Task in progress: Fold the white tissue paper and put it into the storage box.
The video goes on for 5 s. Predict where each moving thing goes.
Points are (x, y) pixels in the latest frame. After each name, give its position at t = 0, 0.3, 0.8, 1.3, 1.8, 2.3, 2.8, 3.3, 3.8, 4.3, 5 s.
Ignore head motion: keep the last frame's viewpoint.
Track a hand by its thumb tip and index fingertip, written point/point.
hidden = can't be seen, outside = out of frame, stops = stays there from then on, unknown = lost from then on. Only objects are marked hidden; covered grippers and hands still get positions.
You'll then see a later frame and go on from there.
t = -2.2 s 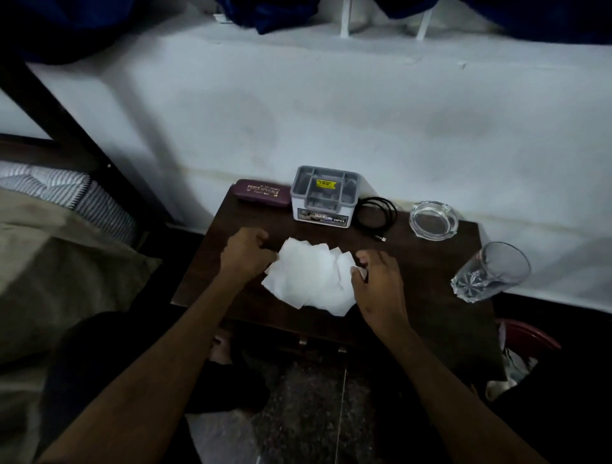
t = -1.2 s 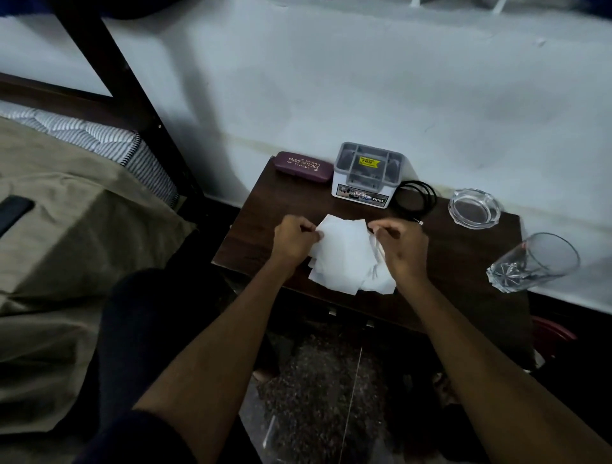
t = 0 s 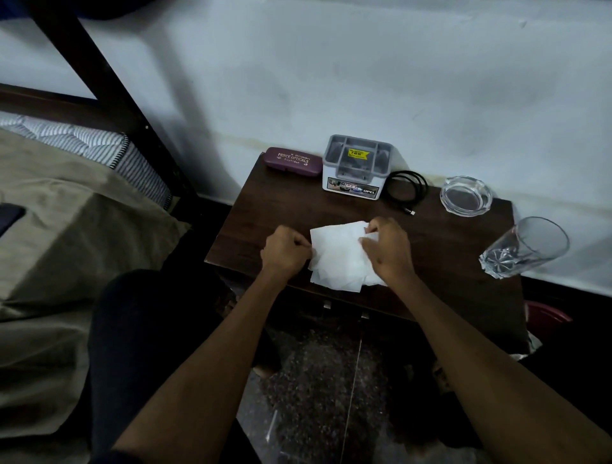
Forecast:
white tissue paper bunch: (344, 253) (387, 208) (336, 251) (338, 251) (394, 206) (343, 236) (344, 249) (352, 245) (365, 247) (362, 238) (360, 237)
left hand: (312, 253)/(313, 254) (314, 248)/(316, 253) (308, 258)/(306, 264) (317, 242)/(321, 240) (319, 214)/(321, 205) (326, 245)/(316, 246) (316, 246)/(321, 243) (320, 247)/(328, 227) (327, 255)/(326, 253) (327, 243)/(333, 238) (333, 243)/(348, 233)
right hand: (364, 243)/(367, 236) (395, 210)/(402, 194) (347, 248)/(345, 235) (340, 247)/(338, 219) (398, 198)/(395, 189) (344, 229)/(337, 224) (352, 254)/(347, 219) (358, 240)/(372, 236) (372, 248)/(370, 240) (368, 233)/(363, 227) (370, 227)/(376, 219)

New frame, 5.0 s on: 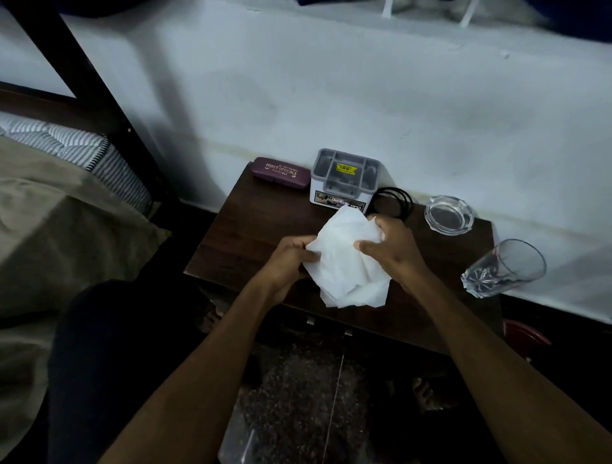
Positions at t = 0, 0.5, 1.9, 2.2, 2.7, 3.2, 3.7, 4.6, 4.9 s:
white tissue paper bunch: (346, 253) (348, 250) (352, 214) (340, 216) (368, 189) (391, 142) (377, 164) (373, 172) (373, 172)
white tissue paper bunch: (356, 297) (356, 297) (356, 297) (356, 297) (356, 297) (356, 297) (356, 297) (355, 280) (354, 278)
left hand: (318, 258)/(334, 248) (342, 249)/(344, 241) (313, 205)/(338, 202) (322, 193)/(331, 200) (321, 204)/(339, 197) (326, 189)/(340, 188) (314, 191)/(328, 192) (345, 281)/(337, 262) (346, 266)/(345, 259)
right hand: (356, 242)/(362, 235) (351, 246)/(356, 242) (387, 212)/(373, 199) (401, 177)/(390, 192) (379, 185)/(380, 176) (406, 137)/(413, 135) (371, 172)/(389, 168) (354, 270)/(372, 252) (355, 276)/(367, 253)

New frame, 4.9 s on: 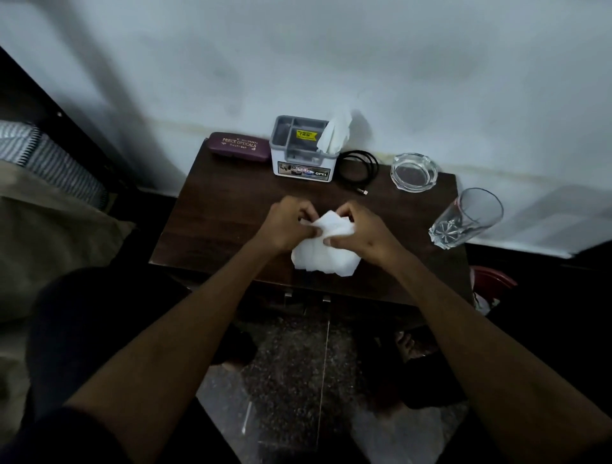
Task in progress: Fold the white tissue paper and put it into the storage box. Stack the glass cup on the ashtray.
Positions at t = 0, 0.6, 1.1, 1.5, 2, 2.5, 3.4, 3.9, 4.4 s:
white tissue paper bunch: (326, 246) (314, 213) (297, 164) (304, 89) (304, 113) (303, 121) (307, 116) stops
left hand: (316, 235)/(314, 228) (293, 174)/(304, 199) (284, 158)/(282, 147) (257, 162)/(258, 155) (271, 156)/(276, 154) (268, 155)/(275, 154) (256, 161)/(262, 156) (239, 206)/(230, 190) (425, 238)/(405, 194)
right hand: (326, 243)/(336, 220) (341, 206)/(320, 201) (303, 158)/(303, 143) (323, 74)/(308, 67) (317, 104)/(304, 104) (309, 119)/(299, 111) (362, 112)/(352, 96) (539, 244)/(539, 224) (459, 254)/(481, 224)

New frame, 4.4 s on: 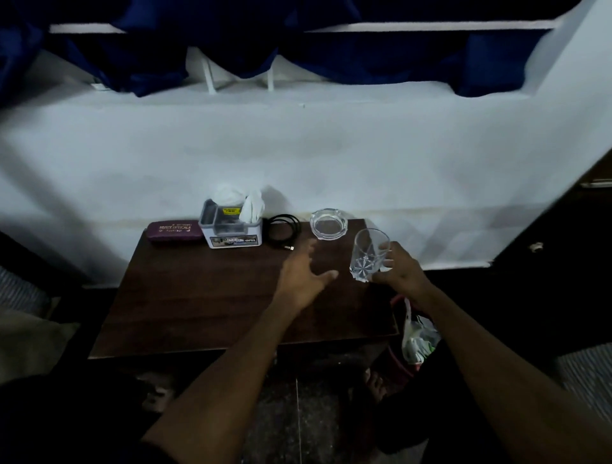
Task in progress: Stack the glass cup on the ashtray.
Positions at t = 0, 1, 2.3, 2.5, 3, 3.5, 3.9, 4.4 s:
clear glass cup: (369, 255) (369, 255) (369, 255) (369, 255) (369, 255) (369, 255) (369, 255) (355, 247)
left hand: (336, 277)/(315, 244) (330, 260)/(324, 232) (346, 238)/(331, 217) (340, 237)/(333, 216) (338, 235)/(331, 213) (331, 244)/(317, 212) (362, 284)/(344, 239) (365, 261)/(352, 229)
right hand: (371, 284)/(383, 255) (360, 279)/(376, 252) (351, 241)/(351, 212) (349, 243)/(351, 216) (346, 241)/(347, 213) (364, 235)/(365, 209) (381, 284)/(375, 250) (357, 267)/(359, 242)

